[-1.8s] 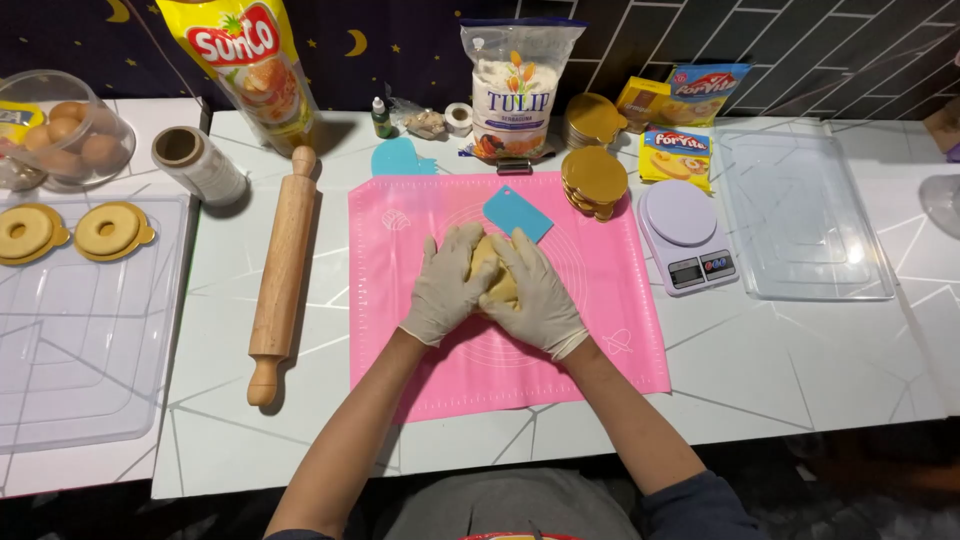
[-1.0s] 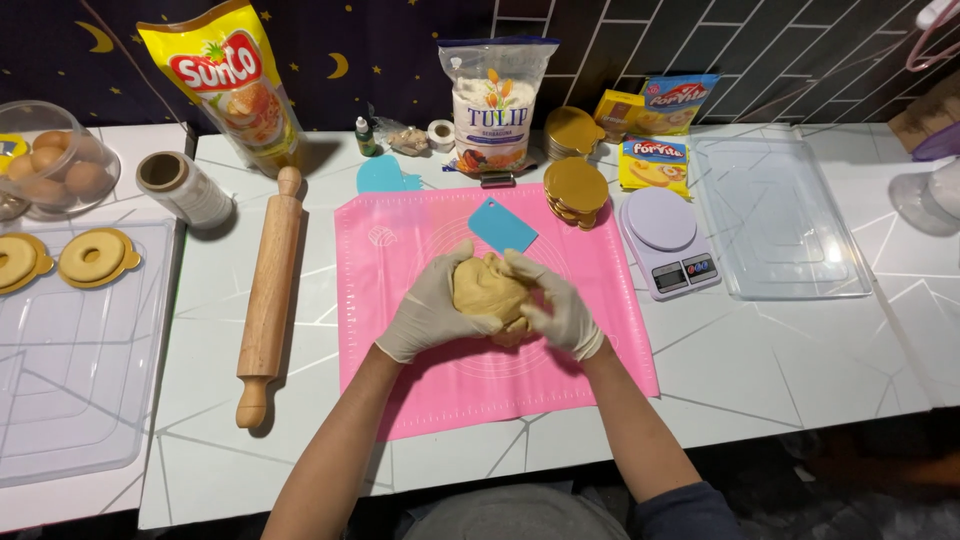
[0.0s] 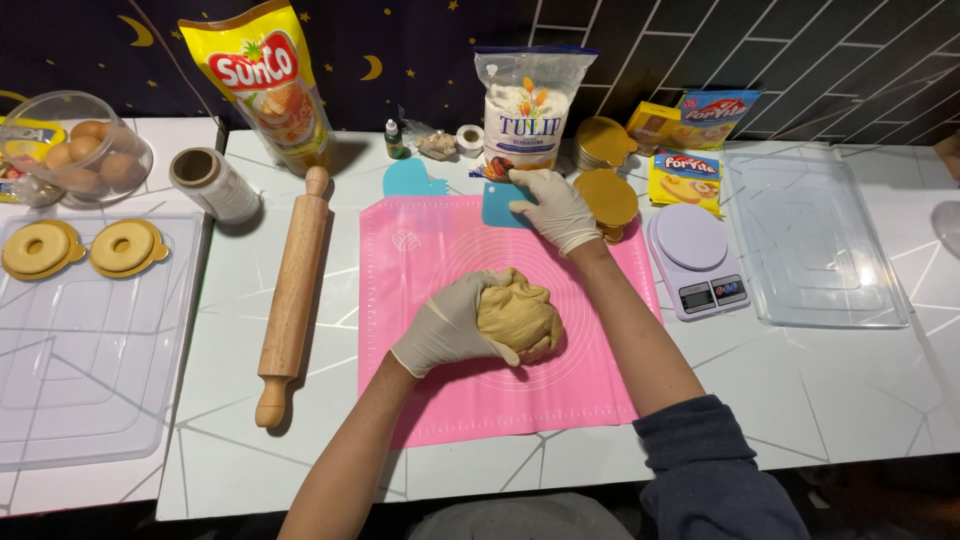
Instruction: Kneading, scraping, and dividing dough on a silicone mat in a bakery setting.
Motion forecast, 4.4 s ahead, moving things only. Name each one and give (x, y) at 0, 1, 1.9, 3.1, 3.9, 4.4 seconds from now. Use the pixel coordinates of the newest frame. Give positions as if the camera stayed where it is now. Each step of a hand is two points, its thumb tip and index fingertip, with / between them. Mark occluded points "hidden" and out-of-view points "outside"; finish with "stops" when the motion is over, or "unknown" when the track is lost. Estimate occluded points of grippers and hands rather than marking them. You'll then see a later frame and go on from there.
left hand: (520, 372)/(514, 300) (524, 368)/(520, 314) (524, 363)/(523, 296) (524, 362)/(505, 274) (526, 329)/(512, 256) (459, 256)/(466, 233)
right hand: (505, 208)/(509, 175) (538, 181)/(534, 164) (514, 347)/(509, 275) (565, 244)/(568, 232) (520, 336)/(537, 263) (493, 336)/(524, 269)

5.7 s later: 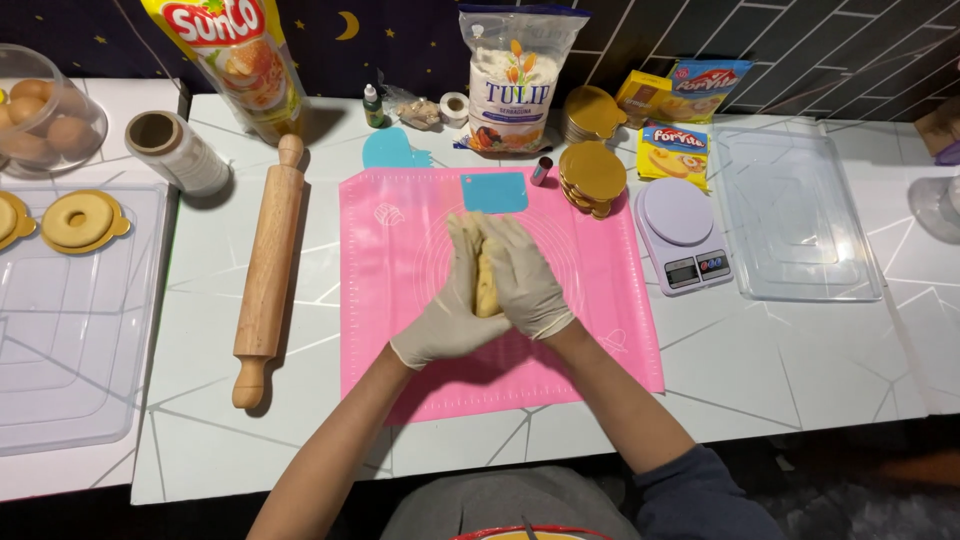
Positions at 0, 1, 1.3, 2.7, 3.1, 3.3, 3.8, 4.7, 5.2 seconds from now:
ball of yellow dough: (487, 279) (473, 283) (480, 276) (506, 284) (506, 285) (487, 292) (481, 285) (486, 293) (477, 292)
left hand: (518, 327)/(486, 230) (458, 231)/(472, 249) (461, 232)/(447, 207) (503, 279)/(478, 265) (517, 288)/(489, 243) (489, 277)/(486, 244) (463, 245)/(458, 245) (495, 335)/(453, 237) (461, 247)/(490, 259)
right hand: (491, 250)/(474, 218) (480, 221)/(477, 240) (498, 215)/(477, 214) (562, 269)/(541, 235) (510, 309)/(511, 265) (486, 308)/(499, 259) (503, 230)/(495, 244) (475, 329)/(476, 256) (494, 316)/(462, 245)

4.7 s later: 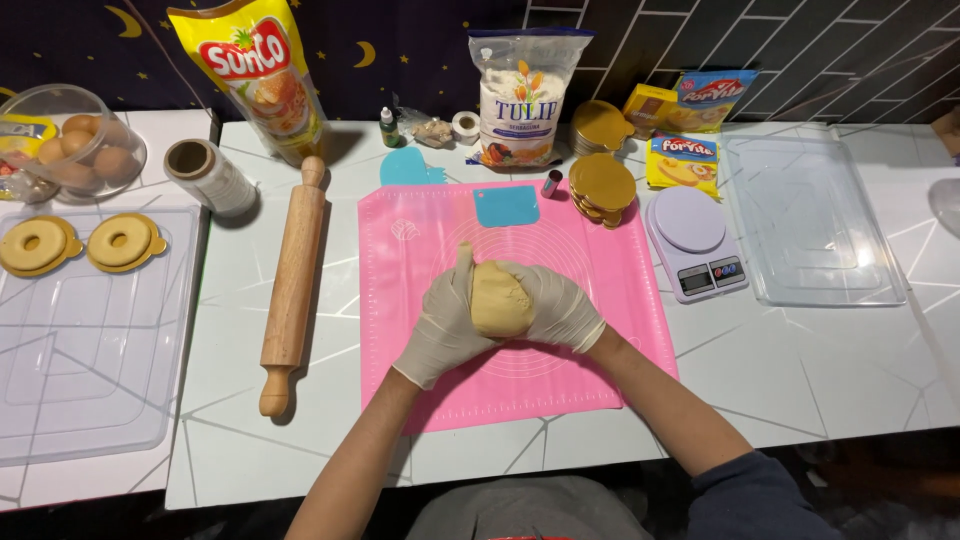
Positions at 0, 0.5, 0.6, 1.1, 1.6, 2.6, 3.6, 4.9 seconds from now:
ball of yellow dough: (499, 299) (491, 297) (491, 308) (493, 300) (491, 285) (501, 273) (483, 293) (521, 317)
left hand: (510, 339)/(467, 245) (474, 253)/(503, 265) (540, 323)/(485, 289) (508, 300)/(494, 251) (466, 254)/(463, 256) (511, 306)/(502, 229) (483, 271)/(455, 236) (482, 284)/(500, 273)
right hand: (490, 334)/(490, 263) (507, 319)/(475, 251) (486, 335)/(451, 254) (508, 312)/(502, 274) (477, 252)/(479, 255) (500, 319)/(504, 228) (475, 246)/(470, 239) (523, 343)/(528, 251)

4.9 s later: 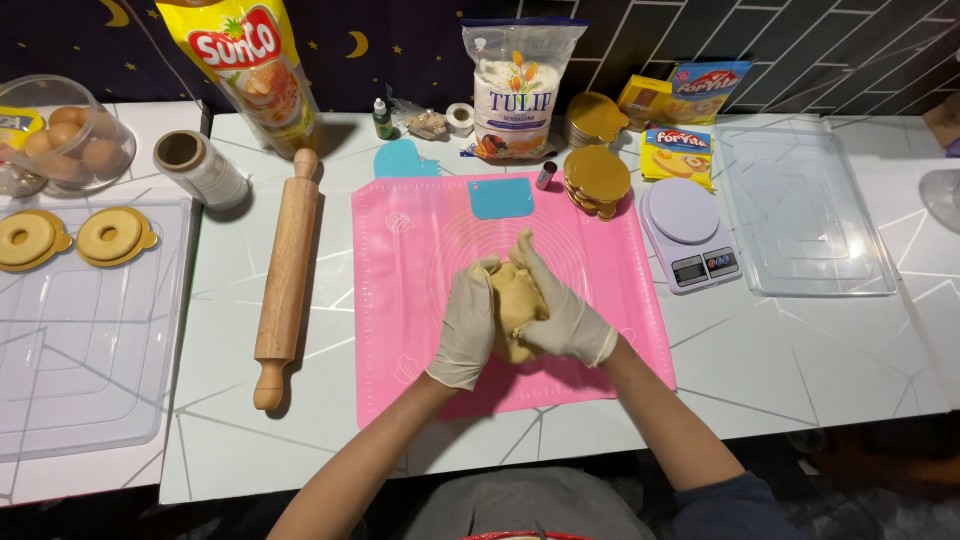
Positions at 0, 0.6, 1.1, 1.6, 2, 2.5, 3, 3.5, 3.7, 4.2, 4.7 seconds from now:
ball of yellow dough: (516, 309) (498, 301) (497, 275) (525, 265) (506, 269) (516, 279) (513, 275) (501, 279) (502, 282) (500, 310) (509, 312)
left hand: (477, 277)/(494, 266) (511, 263)/(517, 248) (481, 235)/(480, 205) (555, 290)/(511, 205) (540, 297)/(483, 214) (511, 259)/(504, 219) (492, 247)/(493, 218) (486, 248)/(473, 236) (470, 244)/(480, 244) (517, 358)/(519, 294) (515, 331)/(498, 285)
right hand: (518, 335)/(522, 243) (451, 349)/(509, 253) (489, 273)/(491, 217) (571, 240)/(540, 222) (509, 244)/(486, 218) (538, 284)/(531, 249) (556, 247)/(537, 222) (509, 256)/(521, 236) (508, 265)/(521, 243) (509, 303)/(502, 290) (534, 279)/(508, 255)

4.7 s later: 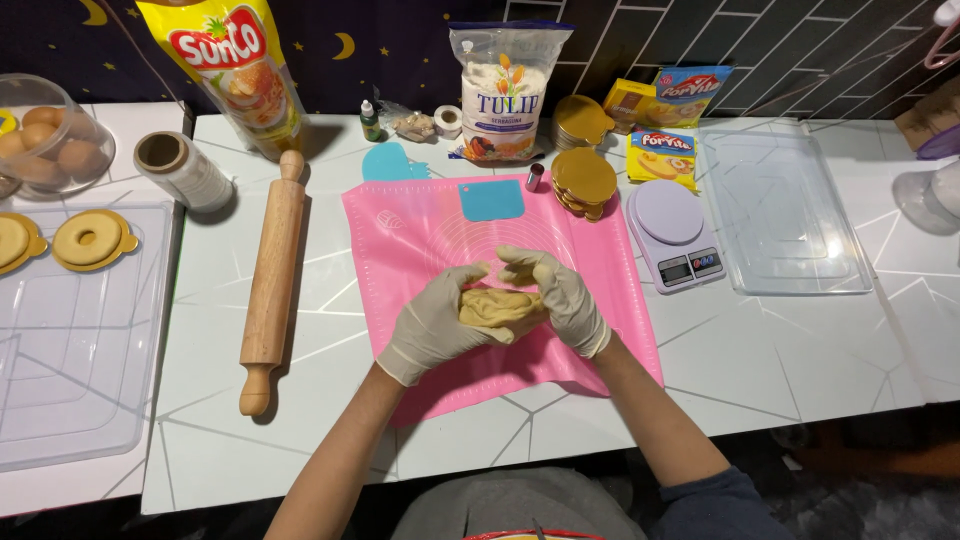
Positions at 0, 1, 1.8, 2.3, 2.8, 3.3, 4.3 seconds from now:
ball of yellow dough: (499, 312) (551, 269) (491, 303) (495, 297) (496, 287) (497, 293) (505, 283)
left hand: (506, 330)/(488, 286) (434, 379)/(394, 315) (458, 271)/(423, 219) (490, 262)/(484, 237) (465, 234)/(464, 216) (503, 355)/(489, 244) (519, 315)/(497, 238)
right hand: (524, 278)/(498, 255) (592, 246)/(578, 222) (481, 320)/(481, 277) (485, 274)/(481, 277) (491, 232)/(491, 223) (494, 356)/(500, 250) (496, 343)/(511, 236)

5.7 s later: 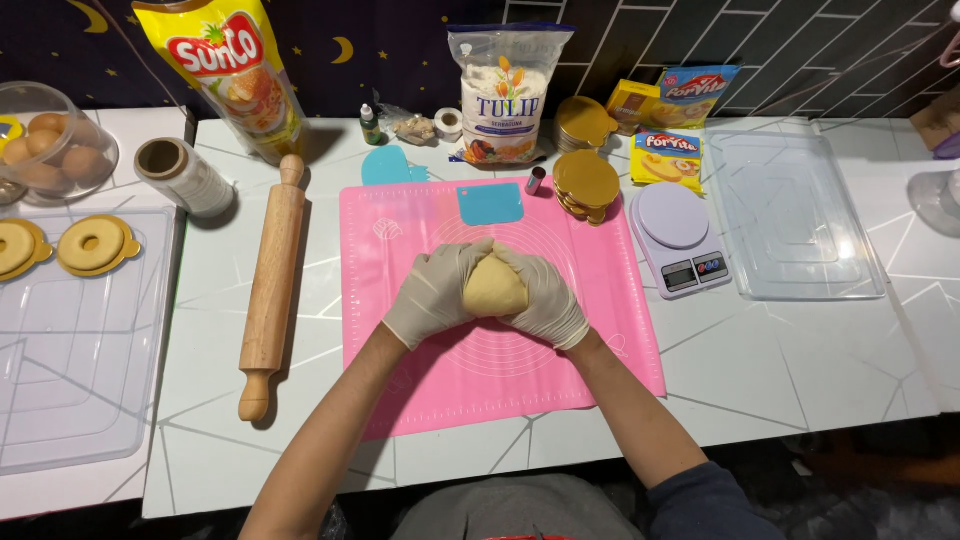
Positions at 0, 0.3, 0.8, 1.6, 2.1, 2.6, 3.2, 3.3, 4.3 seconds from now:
ball of yellow dough: (494, 287) (492, 286) (438, 241) (386, 227) (397, 226) (388, 230) (393, 227) (390, 228) (382, 223)
left hand: (487, 317)/(496, 249) (482, 301)/(476, 239) (443, 267)/(402, 216) (429, 261)/(356, 206) (436, 212)/(398, 188) (383, 188)/(385, 168) (362, 201)/(355, 175) (372, 208)/(349, 181) (331, 199)/(349, 180)
right hand: (487, 315)/(491, 249) (493, 322)/(520, 238) (547, 267)/(515, 237) (513, 282)/(500, 255) (508, 283)/(495, 257) (511, 280)/(494, 259) (439, 237)/(439, 199) (400, 232)/(408, 186) (388, 260)/(405, 205)

